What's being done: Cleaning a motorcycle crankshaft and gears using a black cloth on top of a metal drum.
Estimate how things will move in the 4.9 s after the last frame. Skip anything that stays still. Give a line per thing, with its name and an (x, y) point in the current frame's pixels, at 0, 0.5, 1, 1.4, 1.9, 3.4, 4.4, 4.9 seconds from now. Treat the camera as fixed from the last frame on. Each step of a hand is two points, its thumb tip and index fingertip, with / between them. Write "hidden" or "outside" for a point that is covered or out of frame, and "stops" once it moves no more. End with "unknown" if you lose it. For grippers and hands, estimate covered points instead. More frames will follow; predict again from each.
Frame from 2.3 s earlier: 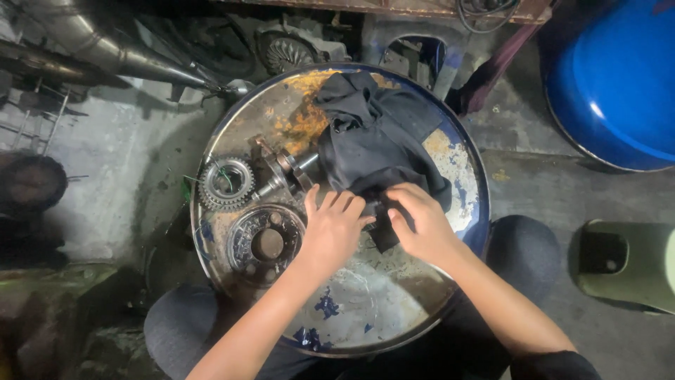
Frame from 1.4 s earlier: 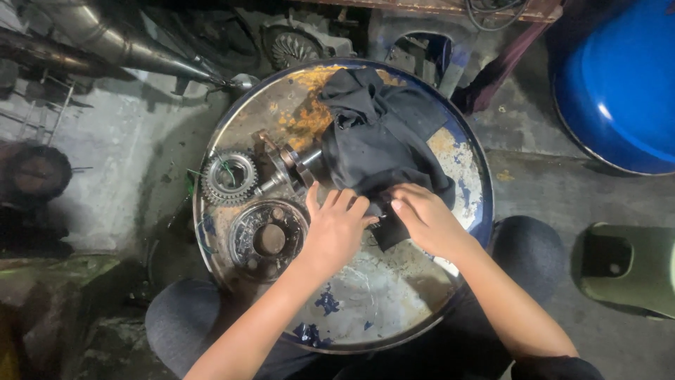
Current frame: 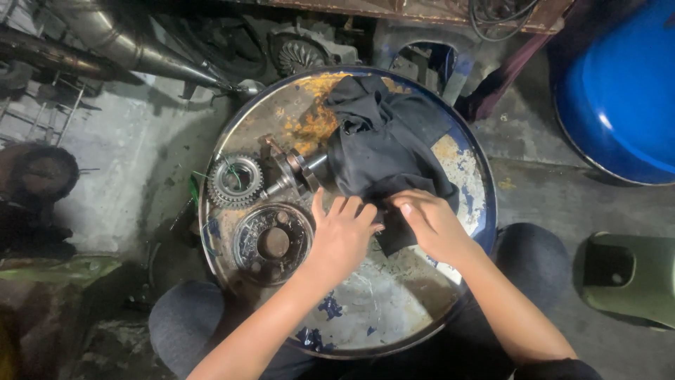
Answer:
right hand: (404, 199)/(387, 208) (400, 202)/(389, 208) (402, 201)/(389, 205) (397, 207)/(384, 206) (402, 203)/(383, 193) (403, 210)/(385, 194) (405, 205)/(387, 186) (389, 213)/(382, 192)

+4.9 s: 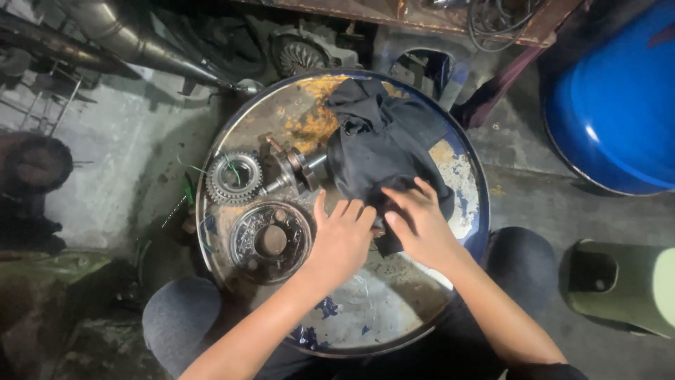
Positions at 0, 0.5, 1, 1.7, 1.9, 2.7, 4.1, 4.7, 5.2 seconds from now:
right hand: (387, 212)/(380, 191) (394, 210)/(389, 186) (387, 216)/(382, 191) (390, 228)/(383, 198) (405, 221)/(392, 193) (403, 227)/(387, 195) (411, 223)/(391, 187) (395, 227)/(381, 193) (403, 221)/(388, 192)

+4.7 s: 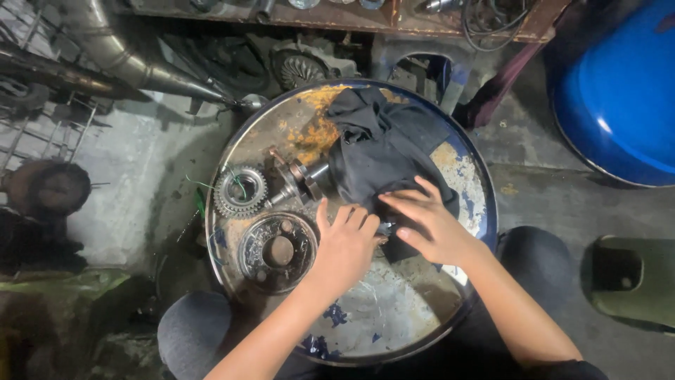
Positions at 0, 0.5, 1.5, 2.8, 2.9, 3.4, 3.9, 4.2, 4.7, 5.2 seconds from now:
small metal gear shaft: (384, 228) (383, 227) (380, 223) (379, 214) stops
left hand: (378, 239)/(373, 226) (379, 237)/(372, 224) (380, 233)/(368, 222) (378, 223)/(365, 213) stops
right hand: (396, 233)/(382, 200) (405, 228)/(390, 199) (397, 227)/(385, 201) (390, 244)/(391, 202) (389, 244)/(392, 202) (393, 236)/(396, 203) (390, 236)/(392, 203) (392, 234)/(394, 201) (389, 234)/(389, 204) (389, 233)/(390, 207)

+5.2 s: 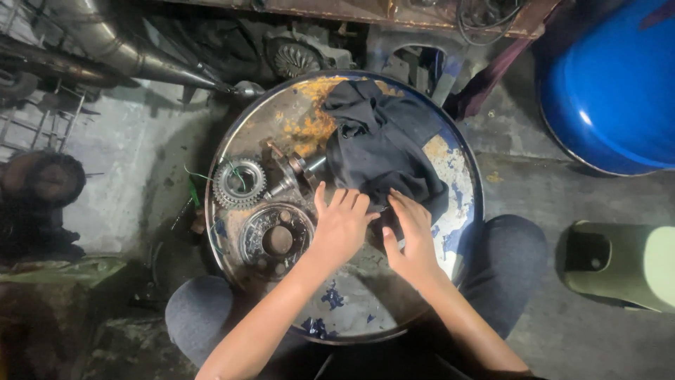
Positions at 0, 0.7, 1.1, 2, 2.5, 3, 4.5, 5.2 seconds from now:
right hand: (386, 225)/(386, 200) (416, 200)/(405, 195) (414, 215)/(399, 202) (390, 225)/(394, 195) (379, 233)/(384, 199) (378, 228)/(388, 198) (383, 236)/(390, 201) (389, 236)/(392, 202)

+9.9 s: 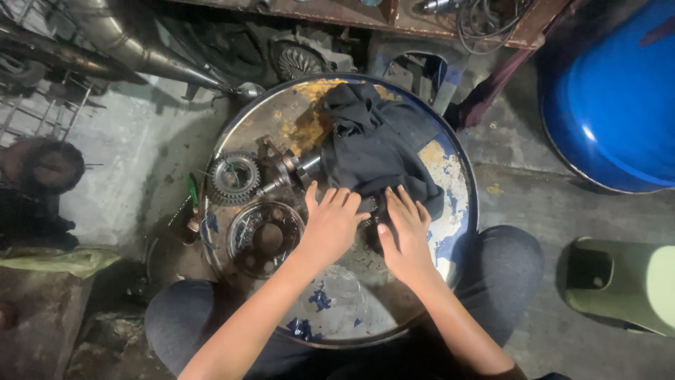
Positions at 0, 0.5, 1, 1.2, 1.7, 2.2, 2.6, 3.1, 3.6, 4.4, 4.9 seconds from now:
small metal gear shaft: (368, 208) (366, 208) (366, 207) (364, 208) (365, 209) (363, 210) (363, 212) (364, 215) (364, 210) (365, 209) (345, 209)
left hand: (368, 215)/(354, 203) (367, 215)/(354, 203) (366, 214)/(355, 202) (365, 213)/(354, 201) (365, 214)/(354, 202) (365, 215)/(353, 202) (365, 216)/(353, 204) (364, 216)/(353, 204) (364, 215)/(353, 203) (365, 215)/(354, 202) (341, 211)/(331, 203)
right hand: (379, 224)/(383, 196) (376, 231)/(379, 202) (378, 228)/(384, 199) (373, 232)/(378, 200) (378, 224)/(382, 196) (376, 226)/(375, 195) (377, 231)/(376, 199) (382, 232)/(380, 199) (376, 232)/(376, 199) (381, 229)/(381, 200) (364, 231)/(370, 201)

